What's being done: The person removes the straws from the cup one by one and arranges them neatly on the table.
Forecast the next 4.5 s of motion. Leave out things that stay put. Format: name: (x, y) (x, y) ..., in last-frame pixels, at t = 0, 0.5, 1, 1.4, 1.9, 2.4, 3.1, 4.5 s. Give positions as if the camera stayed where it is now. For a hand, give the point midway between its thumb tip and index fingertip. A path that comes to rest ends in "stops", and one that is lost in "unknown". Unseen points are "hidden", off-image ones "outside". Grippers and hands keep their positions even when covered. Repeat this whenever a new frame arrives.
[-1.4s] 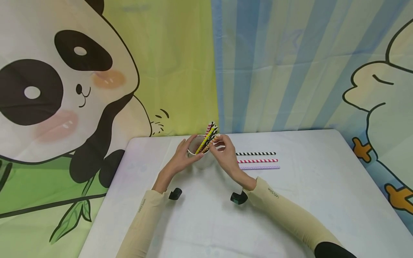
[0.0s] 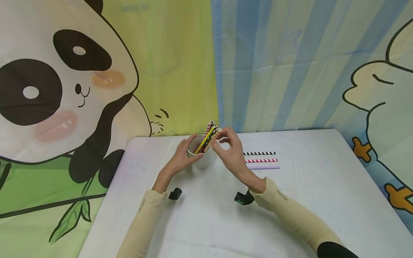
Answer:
orange and white striped straw: (211, 141) (218, 143) (231, 158) (237, 166) (244, 174) (256, 176) stops
right hand: (212, 139) (215, 143) (221, 158) (229, 167) (234, 172) (243, 174) (244, 174) (238, 169)

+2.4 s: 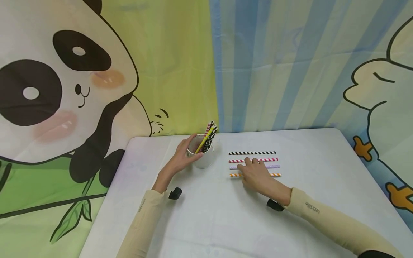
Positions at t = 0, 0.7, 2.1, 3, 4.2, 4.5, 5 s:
right hand: (243, 173) (244, 174) (238, 168) (224, 146) (209, 140) (209, 139) (206, 138)

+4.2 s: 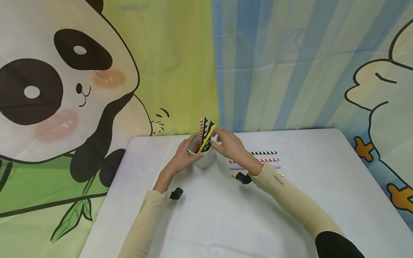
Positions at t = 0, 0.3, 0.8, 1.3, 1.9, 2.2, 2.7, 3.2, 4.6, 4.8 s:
yellow straw: (206, 139) (207, 139) (206, 139) (206, 139) (207, 139) (208, 139) (210, 137) (213, 133) (225, 132) (231, 142)
right hand: (210, 140) (210, 139) (207, 138) (207, 135) (209, 136) (209, 137) (212, 132) (215, 125) (220, 131) (220, 139)

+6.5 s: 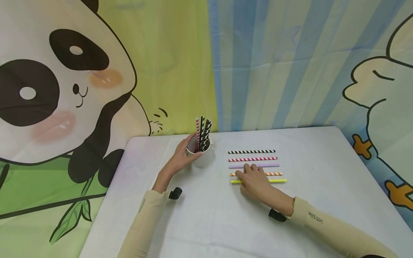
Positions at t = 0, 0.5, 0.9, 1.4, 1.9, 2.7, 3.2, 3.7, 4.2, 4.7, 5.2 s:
right hand: (242, 180) (243, 181) (244, 181) (243, 180) (227, 162) (213, 146) (208, 140) (202, 133) (198, 129) (195, 129) (193, 132)

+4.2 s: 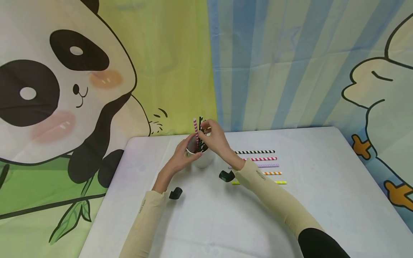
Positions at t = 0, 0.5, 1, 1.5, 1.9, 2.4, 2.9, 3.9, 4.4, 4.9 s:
pink and white striped straw: (197, 134) (196, 135) (195, 135) (195, 135) (195, 136) (196, 136) (196, 133) (203, 127) (212, 132) (228, 147)
right hand: (198, 129) (195, 129) (193, 132) (192, 133) (191, 134) (192, 134) (195, 130) (205, 122) (213, 129) (221, 143)

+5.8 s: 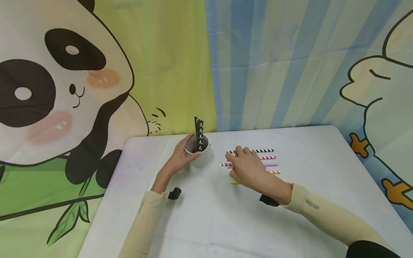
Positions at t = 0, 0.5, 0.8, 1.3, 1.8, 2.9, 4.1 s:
yellow straw: (257, 182) (259, 185) (259, 196) (260, 205) stops
pink and white striped straw: (247, 166) (254, 180) (258, 178) (261, 185) (259, 186) stops
right hand: (232, 164) (240, 177) (247, 176) (245, 183) (243, 184) (242, 182) (235, 171)

